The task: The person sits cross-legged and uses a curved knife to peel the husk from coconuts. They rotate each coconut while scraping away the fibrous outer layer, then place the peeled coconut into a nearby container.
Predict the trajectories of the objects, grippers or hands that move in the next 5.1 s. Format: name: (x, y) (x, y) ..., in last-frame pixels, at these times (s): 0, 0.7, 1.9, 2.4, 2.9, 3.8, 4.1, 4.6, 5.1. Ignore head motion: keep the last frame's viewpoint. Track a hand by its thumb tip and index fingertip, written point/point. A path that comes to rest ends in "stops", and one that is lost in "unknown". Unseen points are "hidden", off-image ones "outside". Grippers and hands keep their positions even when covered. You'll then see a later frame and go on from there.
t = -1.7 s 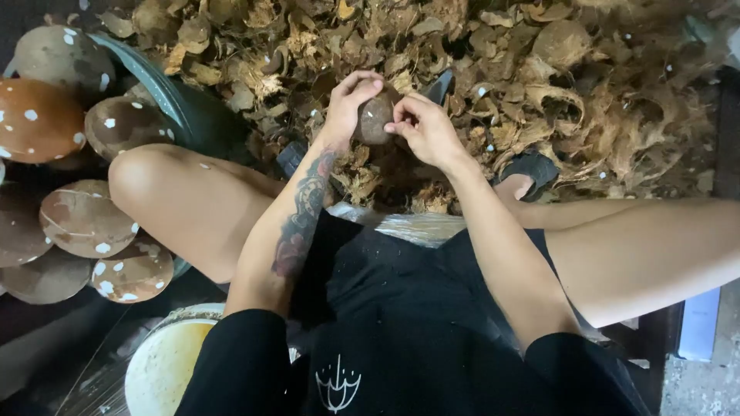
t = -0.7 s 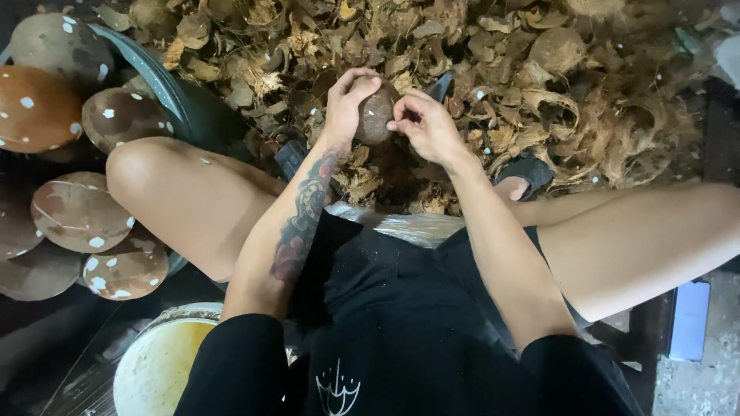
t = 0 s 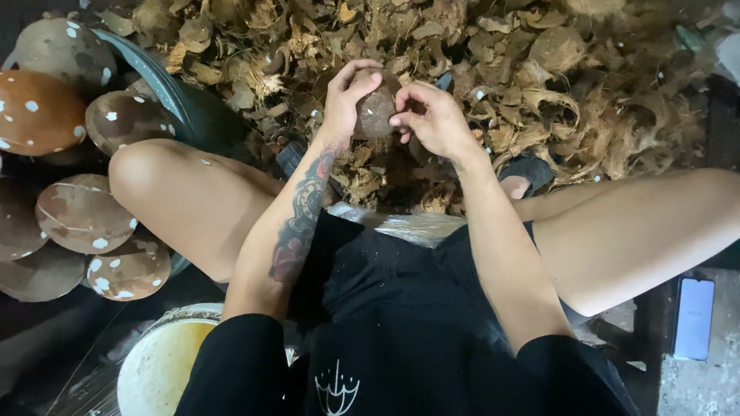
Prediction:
peeled dark brown coconut: (375, 107) (374, 98) outside hidden hidden hidden hidden hidden hidden
fibrous tan coconut: (557, 51) (557, 51) (557, 51) (557, 51) (557, 51) (557, 51) (554, 45) (562, 30) (439, 109)
left hand: (380, 78)/(381, 68) (368, 64)/(370, 62) outside unknown
right hand: (393, 120)/(400, 114) (388, 97)/(390, 81) outside (49, 188)/(51, 187) (23, 160)/(17, 163) (595, 55)/(593, 54) (532, 62)/(573, 32) (559, 52)/(580, 20) (457, 65)/(445, 81)

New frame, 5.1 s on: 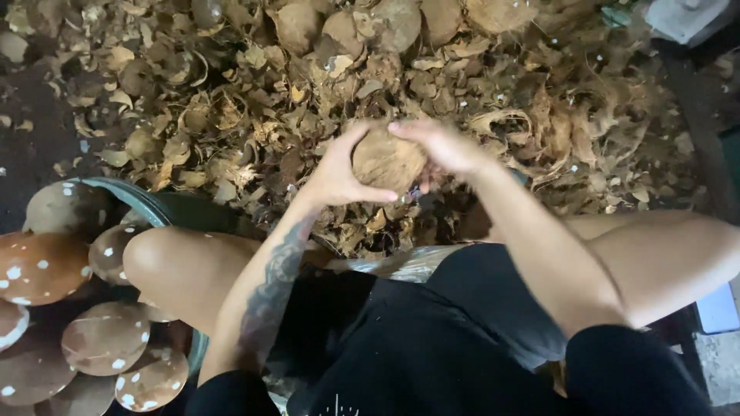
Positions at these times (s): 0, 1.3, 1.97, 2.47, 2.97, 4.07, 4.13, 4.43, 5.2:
fibrous tan coconut: (387, 161) (357, 208) (359, 172) (371, 196) (366, 184) (382, 191) (381, 192) (387, 217) (528, 64)
left hand: (399, 200)/(390, 124) (340, 185)/(368, 162) (340, 132)/(364, 161) (357, 153)/(390, 158) (350, 161)/(376, 157) (376, 166)/(379, 160) (378, 166)/(381, 158) (375, 188)/(413, 174) (504, 24)/(513, 32)
right hand: (391, 121)/(393, 130) (436, 86)/(424, 152) (358, 133)/(356, 133) (439, 107)/(426, 163) (572, 64)/(562, 76) (396, 149)/(399, 157) (405, 139)/(409, 150) (536, 135)/(557, 133) unknown

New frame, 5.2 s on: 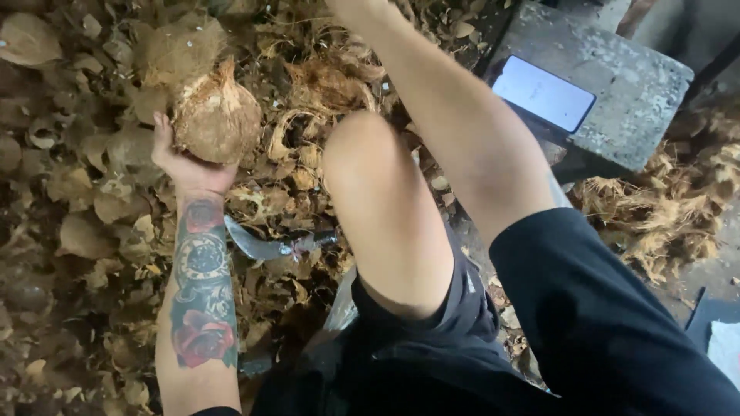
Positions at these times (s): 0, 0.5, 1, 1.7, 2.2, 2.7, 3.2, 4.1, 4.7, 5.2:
fibrous tan coconut: (217, 118) (218, 182) (162, 337) (188, 346) (234, 314) (232, 311) (235, 305) (234, 307) (241, 308) (241, 307)
curved knife: (268, 248) (268, 248) (268, 248) (253, 250) (307, 360) (233, 388) (221, 323) (305, 296) (285, 329) (274, 343)
left hand: (159, 120)/(188, 99) (173, 188)/(194, 163) (102, 370)/(130, 327) (134, 390)/(161, 326) (192, 333)/(217, 301) (189, 329)/(219, 295) (194, 322)/(219, 291) (198, 320)/(214, 295) (205, 317)/(223, 289) (214, 312)/(223, 292)

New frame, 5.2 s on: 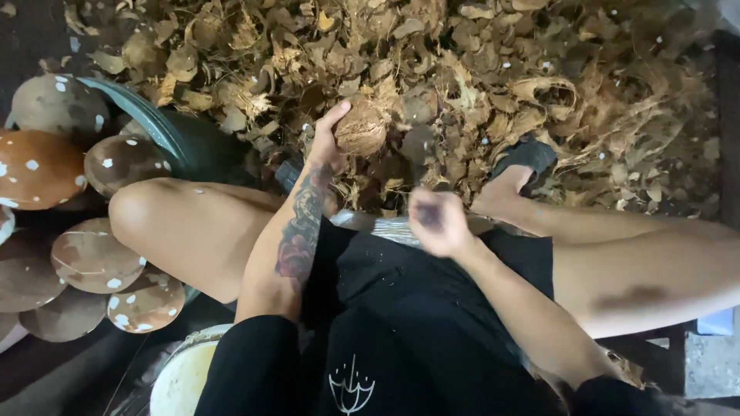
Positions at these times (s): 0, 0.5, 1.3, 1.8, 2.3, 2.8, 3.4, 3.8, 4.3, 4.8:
fibrous tan coconut: (360, 128) (358, 131) (351, 129) (351, 122) (353, 126) (353, 127) (353, 128) (363, 111) (350, 120) (354, 117)
curved knife: (429, 185) (512, 286) (467, 168) (425, 187) (393, 172) (583, 321) (569, 295) (399, 159) (406, 180) (513, 275)
left hand: (353, 106)/(359, 102) (351, 107)/(353, 100) (326, 92)/(359, 100) (326, 89)/(353, 93) (335, 94)/(350, 104) (338, 100)/(353, 110) (343, 102)/(350, 103) (344, 95)/(351, 85) (331, 90)/(347, 87) (332, 94)/(351, 96)
right hand: (416, 226)/(418, 234) (409, 231)/(419, 240) (420, 232)/(424, 240) (414, 217)/(417, 221) (401, 215)/(410, 223) (439, 227)/(439, 223) (435, 211)/(437, 213) (408, 221)/(419, 231) (406, 215)/(409, 219) (410, 210)/(412, 210)

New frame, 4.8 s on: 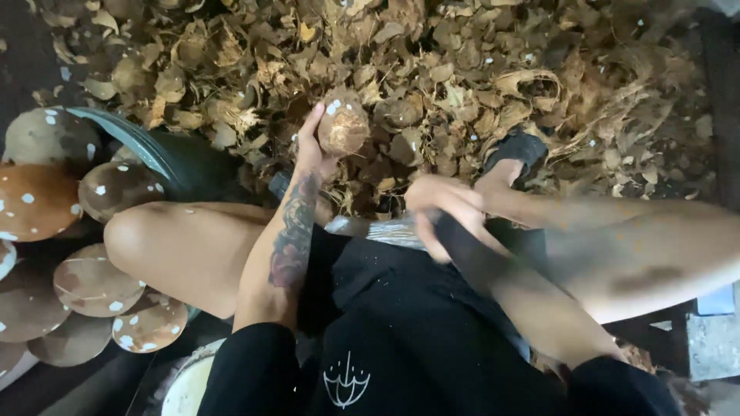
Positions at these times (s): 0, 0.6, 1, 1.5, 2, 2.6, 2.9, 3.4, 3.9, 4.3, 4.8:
fibrous tan coconut: (342, 126) (342, 133) (343, 133) (339, 137) (345, 137) (335, 135) (332, 135) (330, 131) (327, 134) (338, 129) (344, 135)
curved knife: (509, 272) (532, 280) (417, 168) (409, 160) (392, 179) (508, 307) (404, 159) (410, 185) (380, 175) (471, 197) (391, 188)
left hand: (318, 106)/(338, 106) (318, 100)/(338, 109) (316, 100)/(336, 103) (313, 101)/(335, 105) (322, 105)/(335, 108) (309, 108)/(330, 110) (299, 104)/(328, 101) (301, 110)/(322, 106) (306, 107)/(328, 107) (321, 94)/(328, 99) (327, 104)/(341, 107)
right hand: (402, 214)/(404, 214) (419, 226)/(418, 215) (406, 219)/(417, 230) (417, 206)/(424, 217) (396, 219)/(407, 229) (400, 237)/(403, 241) (410, 216)/(416, 225) (401, 216)/(407, 224) (401, 218)/(406, 220) (409, 204)/(414, 214) (411, 217)/(407, 203)

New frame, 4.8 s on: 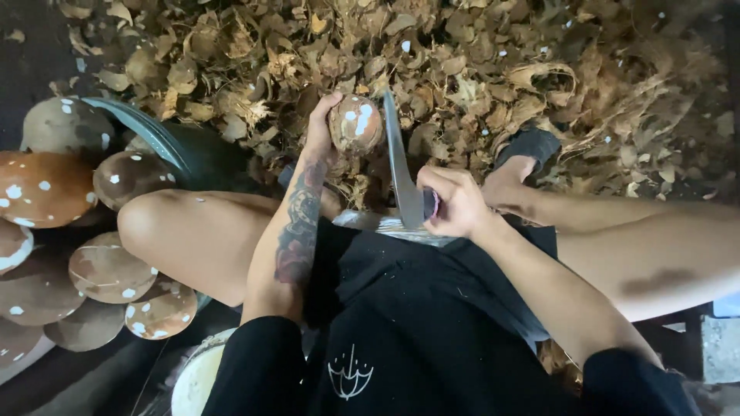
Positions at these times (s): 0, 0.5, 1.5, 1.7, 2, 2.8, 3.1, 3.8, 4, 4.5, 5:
fibrous tan coconut: (355, 125) (352, 120) (354, 111) (341, 113) (344, 118) (346, 112) (353, 128) (345, 124) (343, 114) (349, 118) (343, 118)
curved knife: (402, 179) (466, 122) (399, 152) (430, 169) (581, 270) (391, 161) (435, 151) (522, 162) (383, 155) (588, 271) (474, 134)
left hand: (339, 93)/(353, 97) (334, 98)/(346, 99) (328, 92)/(340, 92) (308, 87)/(331, 79) (327, 90)/(337, 97) (322, 86)/(340, 85) (331, 96)/(354, 103) (329, 94)/(346, 104) (322, 83)/(342, 93) (323, 91)/(350, 94) (317, 90)/(343, 93)
right hand: (421, 209)/(418, 194) (420, 200)/(421, 212) (390, 186)/(390, 184) (424, 202)/(425, 212) (414, 201)/(416, 218) (401, 203)/(406, 207) (413, 198)/(426, 188) (419, 204)/(425, 211) (404, 205)/(406, 207) (433, 212)/(441, 222) (427, 200)/(431, 201)

